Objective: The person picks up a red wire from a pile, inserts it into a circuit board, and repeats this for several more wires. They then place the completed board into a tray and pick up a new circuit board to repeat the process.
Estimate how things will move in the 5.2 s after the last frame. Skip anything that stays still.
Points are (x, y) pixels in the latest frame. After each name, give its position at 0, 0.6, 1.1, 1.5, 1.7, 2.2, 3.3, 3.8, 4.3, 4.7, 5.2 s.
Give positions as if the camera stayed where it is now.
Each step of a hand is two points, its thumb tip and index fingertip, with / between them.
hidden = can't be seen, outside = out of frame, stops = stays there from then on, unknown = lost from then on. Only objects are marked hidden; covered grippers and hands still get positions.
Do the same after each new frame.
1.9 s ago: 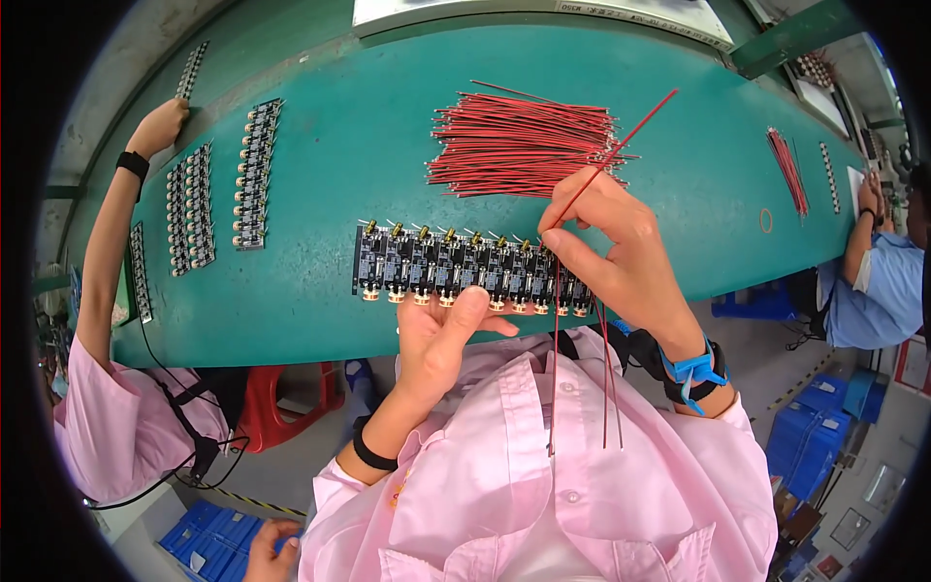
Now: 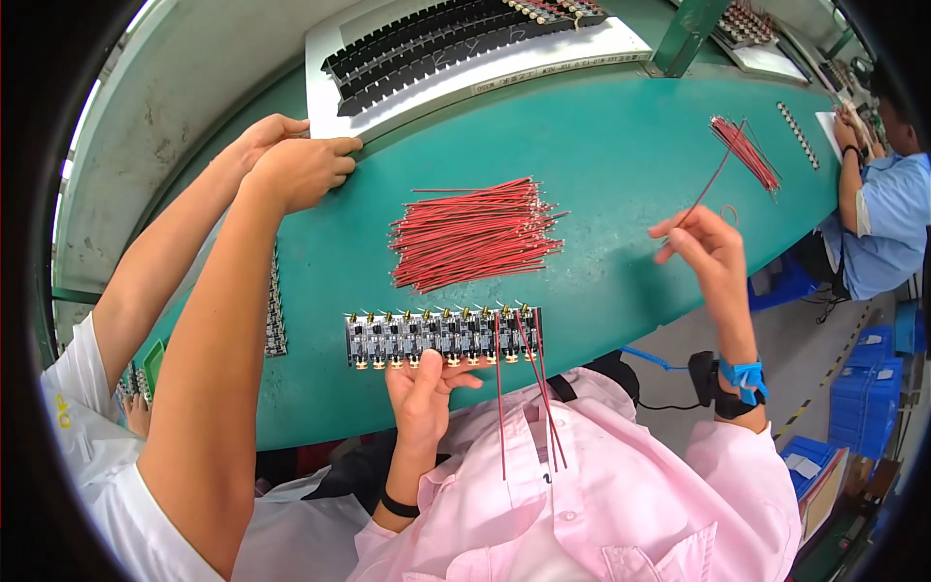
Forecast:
black circuit board strip: (444, 338) (442, 347) (451, 338) (449, 332) (452, 337) (457, 341) (465, 354) stops
single red wire: (713, 178) (650, 41) (639, 30) (632, 24) (642, 28) (664, 135) (521, 217) (521, 217) (514, 216) (517, 216) (535, 225)
white tray with black racks: (465, 52) (465, 52) (445, 45) (432, 48) (436, 47) (425, 86) stops
left hand: (429, 351)/(450, 337) (421, 361)/(445, 348) (433, 351)/(451, 332) (435, 347)/(456, 329) (439, 350)/(459, 332) (444, 348)/(470, 335) (468, 364)/(482, 344) (472, 366)/(482, 341) (472, 365)/(480, 339) (473, 363)/(487, 342) unknown
right hand: (679, 233)/(674, 233) (651, 90)/(656, 94) (628, 61)/(628, 63) (623, 58)/(625, 61) (632, 57)/(635, 61) (636, 206)/(631, 211) (523, 316)/(529, 309) stops

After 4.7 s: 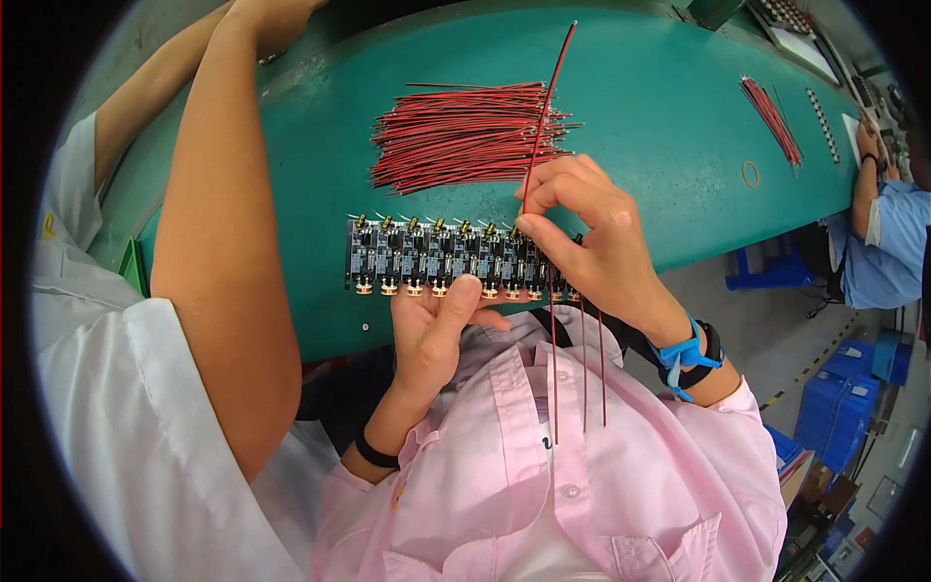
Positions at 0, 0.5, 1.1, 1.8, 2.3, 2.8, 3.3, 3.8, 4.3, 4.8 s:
black circuit board strip: (465, 260) (469, 262) (473, 263) (462, 255) (465, 245) (457, 252) (474, 254) (472, 252) (470, 253) (481, 249)
single red wire: (544, 116) (563, 130) (561, 137) (667, 145) (653, 134) (655, 132) (560, 117) (539, 116) (527, 115) (534, 117)
right hand: (531, 223)/(545, 215) (538, 225)/(551, 219) (546, 234)/(556, 230) (627, 193)/(631, 194) (631, 192)/(637, 190) (620, 193)/(627, 195) (535, 221)/(553, 220) (536, 218)/(548, 216) (535, 218)/(546, 211) (542, 217)/(552, 213)

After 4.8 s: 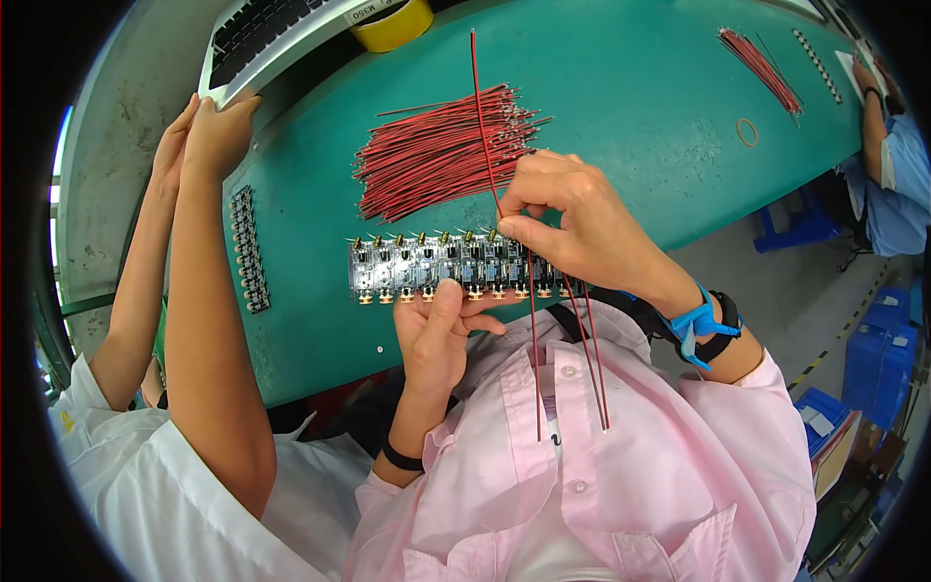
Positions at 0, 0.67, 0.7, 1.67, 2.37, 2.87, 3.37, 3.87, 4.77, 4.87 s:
black circuit board strip: (460, 268) (451, 275) (451, 275) (453, 276) (447, 272) (449, 269) (448, 269) (444, 270) (438, 270) (436, 270)
single red wire: (480, 125) (452, 135) (453, 133) (471, 128) (480, 119) (481, 120) (474, 136) (480, 131) (491, 122) (491, 121)
left hand: (447, 280)/(478, 283) (439, 286)/(467, 281) (439, 286)/(468, 280) (441, 290)/(465, 268) (439, 284)/(468, 276) (445, 283)/(474, 277) (445, 283)/(472, 275) (438, 281)/(475, 279) (439, 284)/(465, 273) (438, 285)/(466, 275)

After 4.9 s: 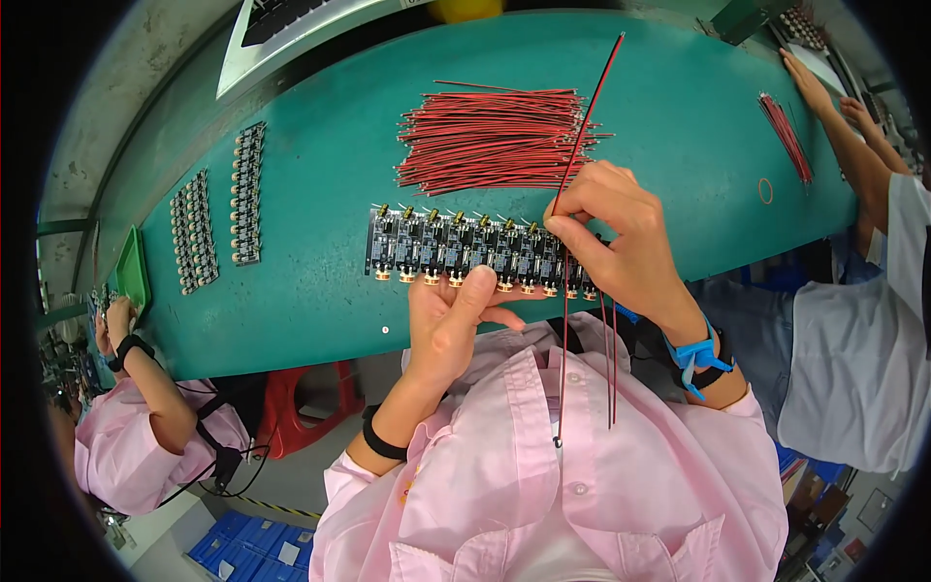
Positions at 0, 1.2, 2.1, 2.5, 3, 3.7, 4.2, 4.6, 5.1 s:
single red wire: (583, 124) (578, 117) (568, 125) (563, 152) (549, 181) (576, 131) (584, 132) (535, 165) (586, 153)
right hand: (561, 223)/(572, 221) (554, 226)/(566, 220) (554, 228)/(567, 226) (551, 225)/(558, 223) stops

